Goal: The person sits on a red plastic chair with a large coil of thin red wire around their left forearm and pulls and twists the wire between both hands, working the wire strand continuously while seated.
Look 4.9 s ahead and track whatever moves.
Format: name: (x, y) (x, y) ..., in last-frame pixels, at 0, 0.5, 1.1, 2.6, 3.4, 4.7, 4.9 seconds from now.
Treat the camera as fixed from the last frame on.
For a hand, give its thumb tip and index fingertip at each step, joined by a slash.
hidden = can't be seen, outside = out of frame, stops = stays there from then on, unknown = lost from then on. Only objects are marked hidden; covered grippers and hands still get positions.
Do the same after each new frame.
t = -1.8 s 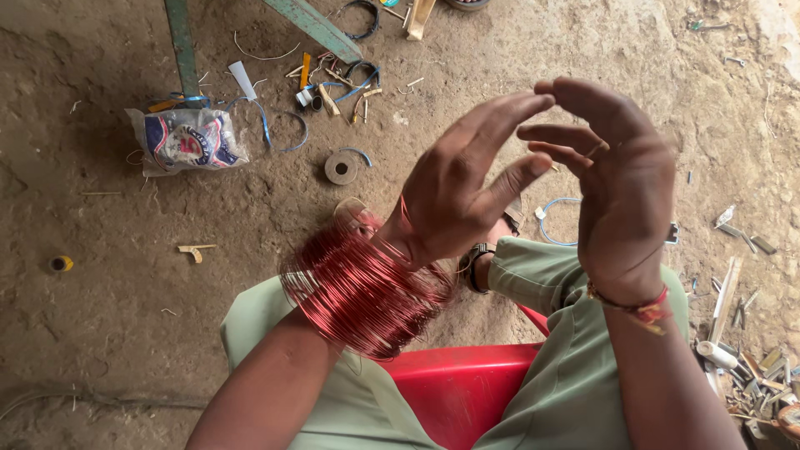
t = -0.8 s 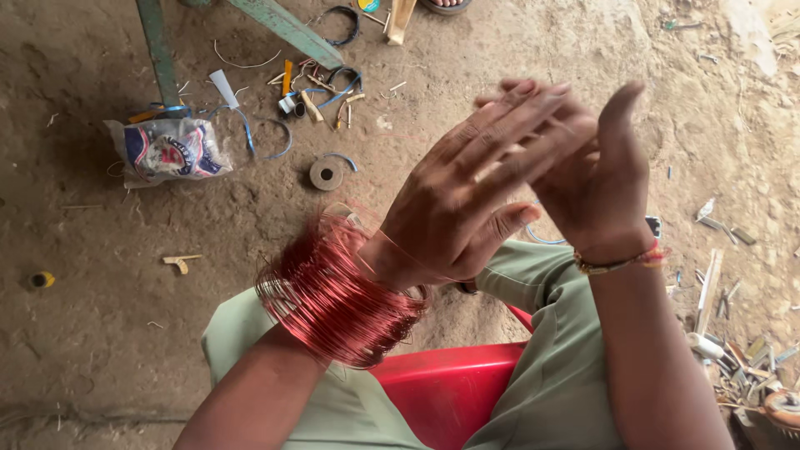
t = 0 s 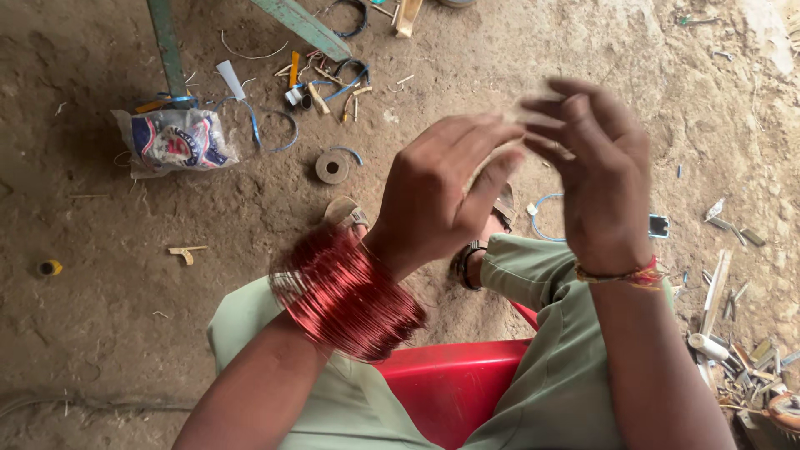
left hand: (523, 165)/(516, 102) (550, 197)/(534, 84) (544, 178)/(528, 71) (523, 157)/(541, 72) (555, 184)/(547, 78) (533, 164)/(551, 88) (529, 165)/(544, 87)
right hand: (594, 98)/(547, 89) (639, 84)/(552, 74) (543, 129)/(526, 112) (564, 116)/(540, 84) (541, 132)/(535, 99) (548, 139)/(547, 94) (548, 138)/(544, 97)

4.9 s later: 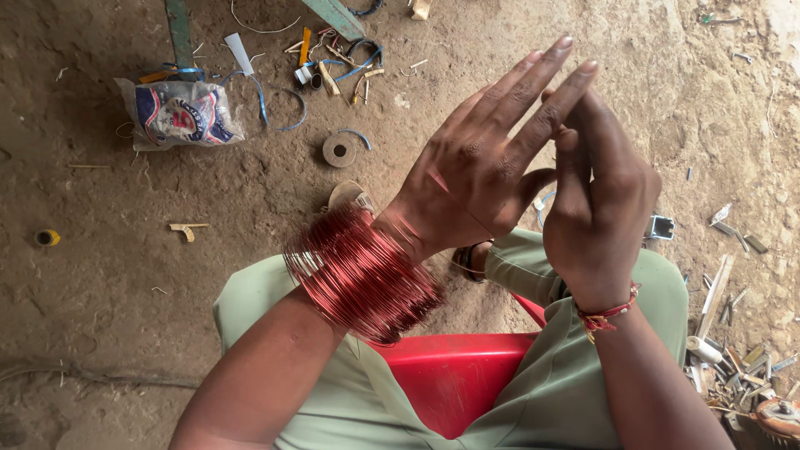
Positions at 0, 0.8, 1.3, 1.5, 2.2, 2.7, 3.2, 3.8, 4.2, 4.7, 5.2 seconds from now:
left hand: (550, 158)/(576, 75) (528, 126)/(569, 61) (535, 133)/(565, 63) (531, 137)/(562, 65) (550, 133)/(562, 56) (535, 135)/(557, 56) (523, 138)/(553, 55) (534, 132)/(558, 54) (538, 131)/(567, 54) (543, 138)/(558, 63) (548, 151)/(552, 60)
right hand: (574, 130)/(574, 86) (581, 147)/(572, 87) (560, 144)/(553, 93) (537, 147)/(552, 84) (557, 137)/(572, 76) (519, 149)/(558, 78) (512, 155)/(557, 86) (549, 140)/(540, 105) (537, 144)/(564, 82) (517, 157)/(548, 102) (503, 167)/(551, 92)

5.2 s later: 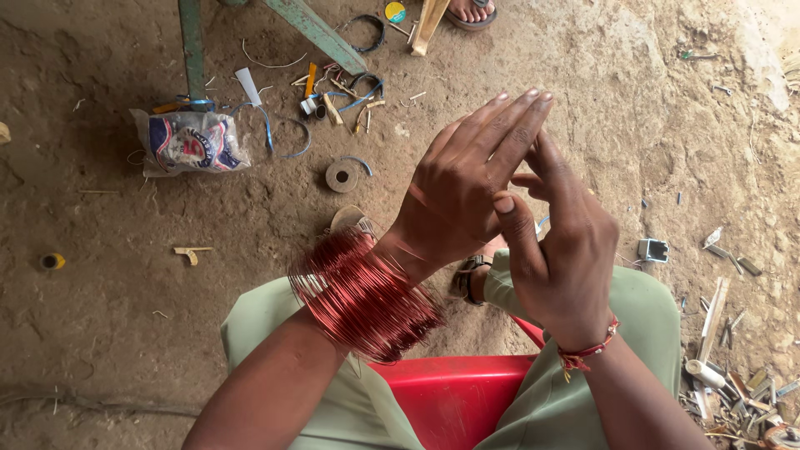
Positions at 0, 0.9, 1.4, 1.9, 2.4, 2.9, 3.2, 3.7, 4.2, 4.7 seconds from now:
left hand: (540, 177)/(540, 95) (537, 176)/(542, 98) (525, 170)/(537, 99) (530, 176)/(540, 100) (531, 177)/(539, 101) (531, 177)/(539, 101) (526, 174)/(537, 100) (525, 177)/(537, 102) stops
right hand: (498, 192)/(540, 124) (493, 197)/(532, 133) (488, 198)/(528, 133) (485, 202)/(530, 134) (486, 202)/(527, 134) (486, 203)/(524, 138) (486, 201)/(526, 135) (486, 200)/(528, 134) (487, 199)/(529, 132) (488, 200)/(536, 128)

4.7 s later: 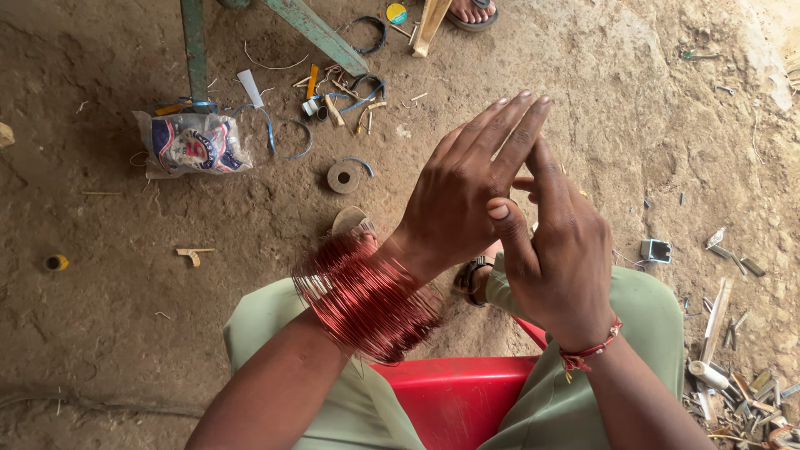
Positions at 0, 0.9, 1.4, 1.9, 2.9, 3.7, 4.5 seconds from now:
coil of thin red wire: (366, 300) (365, 301) (365, 301) (364, 301) (363, 301) (344, 285) (334, 280)
left hand: (533, 177)/(540, 96) (530, 175)/(533, 93) (540, 185)/(532, 96) (536, 180)/(531, 97) (532, 178)/(530, 94) (514, 164)/(548, 108) (482, 113)/(534, 124)
right hand: (490, 201)/(538, 128) (484, 203)/(538, 129) (481, 205)/(536, 129) (481, 206)/(537, 131) (495, 197)/(537, 131) (544, 155)/(523, 123) (559, 147)/(527, 135)

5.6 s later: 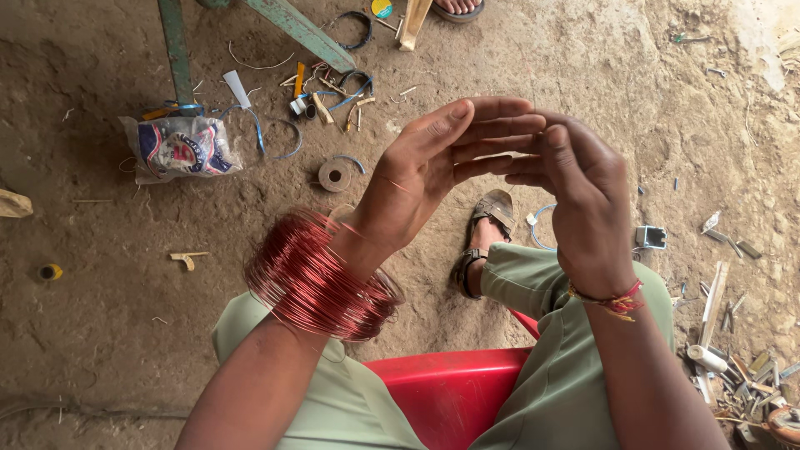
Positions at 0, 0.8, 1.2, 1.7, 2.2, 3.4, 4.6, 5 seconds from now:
coil of thin red wire: (322, 276) (321, 279) (315, 272) (314, 272) (319, 275) (322, 270) (341, 284) (337, 282)
left hand: (457, 102)/(519, 106) (447, 93)/(518, 121) (444, 98)/(510, 115) (460, 104)/(515, 106) (459, 97)/(517, 111) (474, 110)/(520, 113) (517, 144)/(511, 68) (506, 138)/(509, 68)
right hand: (548, 133)/(521, 115) (594, 100)/(600, 73) (556, 133)/(551, 116) (532, 140)/(535, 103) (545, 136)/(521, 107) (507, 160)/(513, 115) (543, 136)/(528, 142) (515, 152)/(509, 113)

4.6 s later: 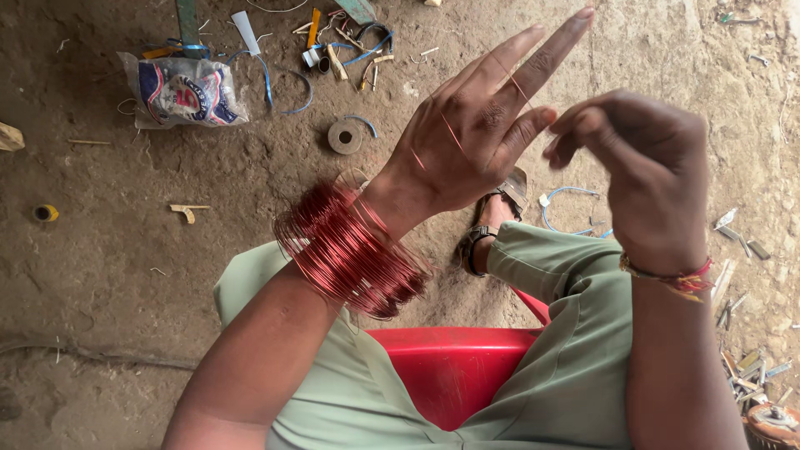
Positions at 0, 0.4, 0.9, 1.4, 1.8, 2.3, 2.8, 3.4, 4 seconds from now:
coil of thin red wire: (350, 252) (346, 250) (350, 253) (347, 256) (351, 251) (361, 235) (385, 207) (385, 243) (369, 265)
left hand: (554, 118)/(563, 28) (542, 110)/(561, 28) (551, 118)/(565, 29) (537, 129)/(551, 38) (526, 136)/(532, 65) (539, 121)/(553, 15) (564, 133)/(645, 11) (536, 135)/(591, 38) (556, 172)/(599, 59)
right hand: (585, 110)/(565, 117) (553, 126)/(549, 81) (666, 91)/(646, 59) (638, 97)/(630, 74) (611, 99)/(611, 74) (623, 72)/(619, 52) (640, 53)/(635, 28) (666, 66)/(666, 47) (653, 88)/(667, 59)

